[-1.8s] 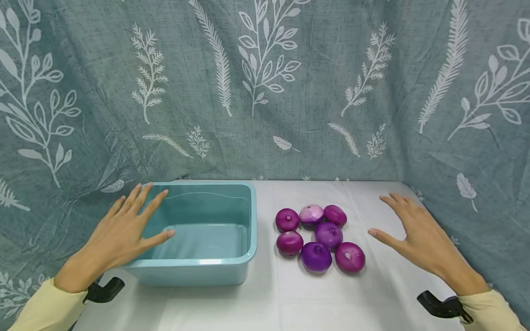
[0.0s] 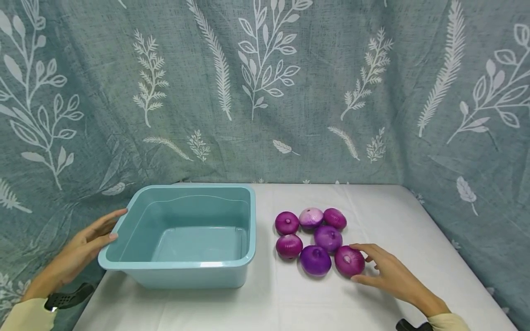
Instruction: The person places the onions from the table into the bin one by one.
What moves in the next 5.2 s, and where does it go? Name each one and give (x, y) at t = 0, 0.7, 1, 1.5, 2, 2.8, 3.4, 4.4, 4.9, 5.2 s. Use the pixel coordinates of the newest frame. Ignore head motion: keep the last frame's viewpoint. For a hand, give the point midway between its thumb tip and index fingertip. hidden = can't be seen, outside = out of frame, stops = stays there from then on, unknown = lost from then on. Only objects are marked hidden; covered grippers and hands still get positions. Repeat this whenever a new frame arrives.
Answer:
large magenta onion: (349, 261) (349, 260) (349, 259) (351, 256) (345, 245) (326, 232) (301, 223) (255, 218) (242, 222) (211, 263)
right hand: (353, 258) (351, 254) (351, 255) (354, 253) (348, 243) (330, 229) (308, 221) (265, 215) (252, 218) (256, 219)

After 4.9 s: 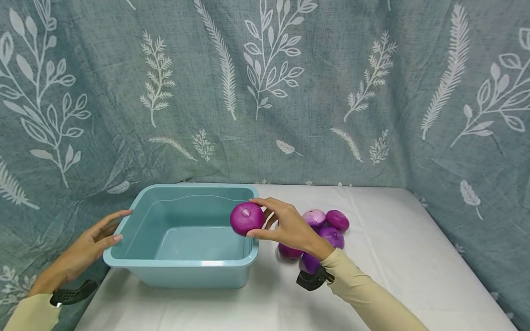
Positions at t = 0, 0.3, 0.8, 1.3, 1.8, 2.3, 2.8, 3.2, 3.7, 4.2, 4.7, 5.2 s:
large magenta onion: (248, 219) (215, 260) stops
violet onion: (333, 238) (333, 238) (333, 238) (333, 238) (333, 238) (330, 238) (332, 241) (336, 240) (337, 233) (331, 229) (318, 224) (299, 217)
right hand: (256, 217) (260, 218) (308, 219) (338, 233) (337, 237) (335, 236) (337, 238) (339, 235) (339, 228) (333, 223) (322, 218) (304, 213)

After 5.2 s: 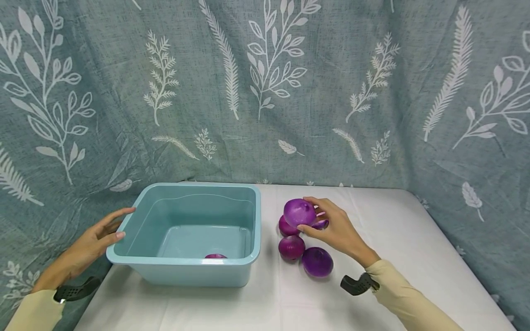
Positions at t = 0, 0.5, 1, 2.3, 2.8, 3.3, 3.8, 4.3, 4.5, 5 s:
violet onion: (300, 213) (281, 210) (263, 209) (183, 245) stops
right hand: (305, 212) (286, 208) (271, 206) (287, 209) (329, 209) (341, 212) stops

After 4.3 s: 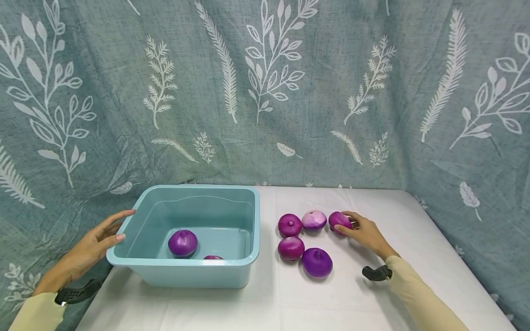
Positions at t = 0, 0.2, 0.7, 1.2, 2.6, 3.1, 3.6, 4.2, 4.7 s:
magenta onion: (340, 222) (341, 221) (340, 217) (334, 215) (304, 213) (291, 212) (280, 213) (271, 212) (264, 211)
right hand: (342, 217) (343, 216) (342, 213) (336, 211) (307, 210) (295, 210) (284, 211) (276, 210) (270, 209)

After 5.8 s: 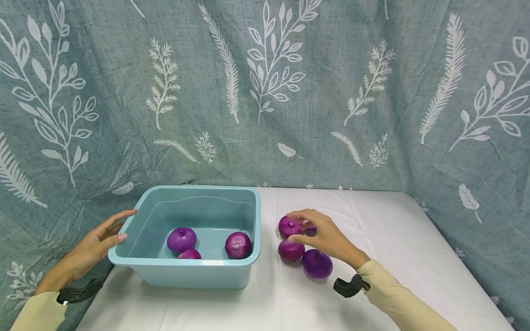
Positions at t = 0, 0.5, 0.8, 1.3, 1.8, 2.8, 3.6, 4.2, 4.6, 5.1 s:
dark purple onion: (317, 264) (317, 264) (317, 264) (317, 263) (319, 263) (315, 246) (300, 229) (289, 223) (282, 220) (274, 216)
right hand: (293, 226) (321, 246) (323, 253) (322, 258) (323, 259) (321, 243) (307, 227) (297, 220) (289, 219) (281, 215)

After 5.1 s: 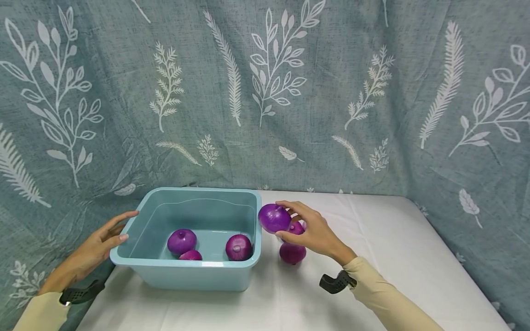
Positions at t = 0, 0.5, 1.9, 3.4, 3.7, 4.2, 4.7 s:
dark purple onion: (275, 218) (264, 215) (221, 257) stops
right hand: (282, 217) (273, 215) (307, 214) (327, 218) (327, 218) (326, 217) (324, 215)

